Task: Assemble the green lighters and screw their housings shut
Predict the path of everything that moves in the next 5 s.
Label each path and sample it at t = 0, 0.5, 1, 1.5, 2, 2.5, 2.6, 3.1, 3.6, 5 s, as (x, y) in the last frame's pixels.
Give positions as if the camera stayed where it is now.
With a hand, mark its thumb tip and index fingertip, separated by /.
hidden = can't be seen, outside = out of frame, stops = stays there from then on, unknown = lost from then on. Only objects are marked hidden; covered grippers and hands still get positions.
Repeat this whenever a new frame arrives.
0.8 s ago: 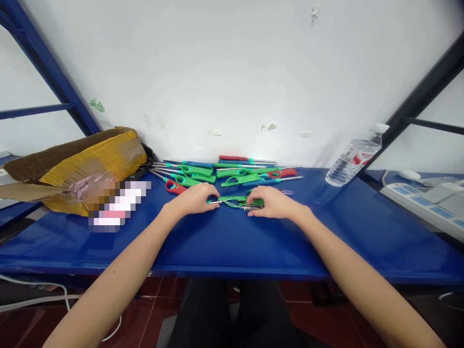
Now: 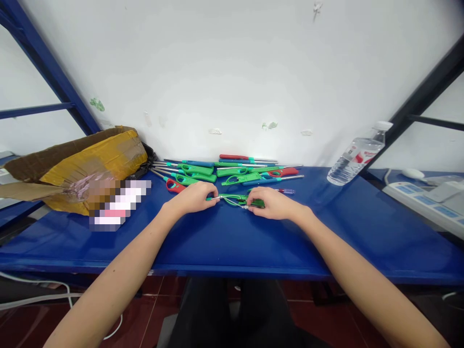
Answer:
left hand: (218, 200)/(216, 200) (218, 197)/(218, 197) (220, 199)/(225, 196) (219, 199)/(224, 198) stops
right hand: (251, 209)/(250, 210) (250, 206)/(248, 209) (250, 208)/(248, 210) (249, 204)/(248, 208) (248, 193)/(244, 196) (250, 190)/(246, 192) (250, 191)/(246, 193) (248, 192)/(245, 194) stops

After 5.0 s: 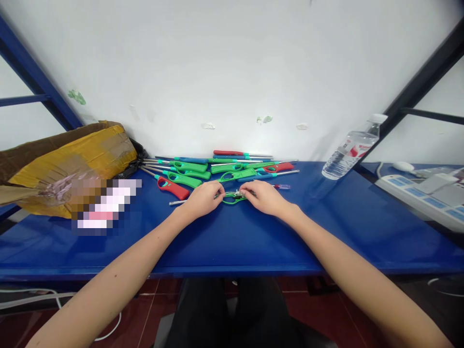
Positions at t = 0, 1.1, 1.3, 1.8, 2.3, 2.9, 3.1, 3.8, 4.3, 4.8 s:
left hand: (221, 195)/(223, 197) (217, 194)/(221, 193) (217, 195)/(222, 194) (216, 197)/(222, 193) (216, 195)/(225, 197) (224, 198)/(227, 198) (226, 200)/(226, 198) (230, 200)/(232, 198) (228, 202)/(229, 197) (224, 202)/(225, 198)

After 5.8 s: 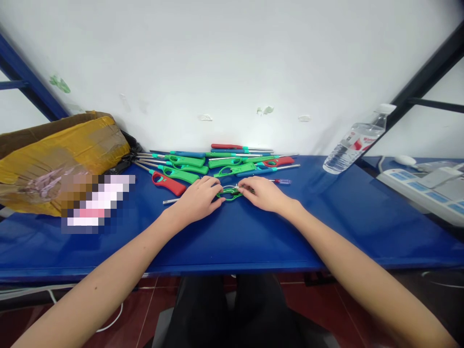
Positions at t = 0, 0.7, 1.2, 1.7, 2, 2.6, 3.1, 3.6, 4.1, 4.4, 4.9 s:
left hand: (224, 199)/(222, 194) (215, 192)/(217, 193) stops

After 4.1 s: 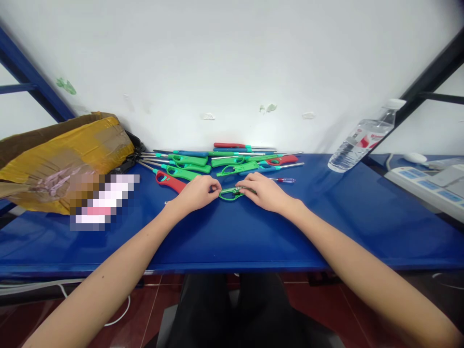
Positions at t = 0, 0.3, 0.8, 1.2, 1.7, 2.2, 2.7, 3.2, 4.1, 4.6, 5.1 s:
left hand: (218, 191)/(220, 193) (219, 190)/(225, 192) (218, 191)/(226, 192) (224, 194)/(228, 193) (229, 202)/(229, 192) (229, 201)/(233, 192) (231, 201)/(234, 192) (231, 202)/(234, 192) (229, 198)/(233, 190) (228, 198)/(233, 184) (230, 199)/(232, 188)
right hand: (241, 190)/(235, 187) (241, 190)/(235, 187) (242, 190)/(235, 187) (245, 189)/(234, 188) (246, 189)/(236, 189) (248, 189)/(236, 187) (251, 189)/(244, 186) (251, 187)/(245, 187) stops

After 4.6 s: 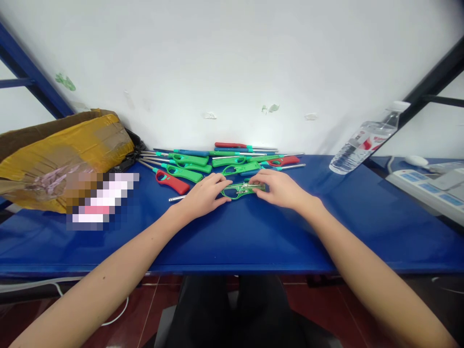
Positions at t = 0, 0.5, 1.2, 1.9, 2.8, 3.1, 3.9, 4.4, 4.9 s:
right hand: (255, 189)/(250, 186) (255, 189)/(249, 186) (255, 190)/(249, 188) (252, 188)/(246, 189) (249, 190)/(243, 188) (246, 191)/(241, 192) (245, 191)/(239, 193) (245, 193)/(242, 195) (246, 192)/(239, 191)

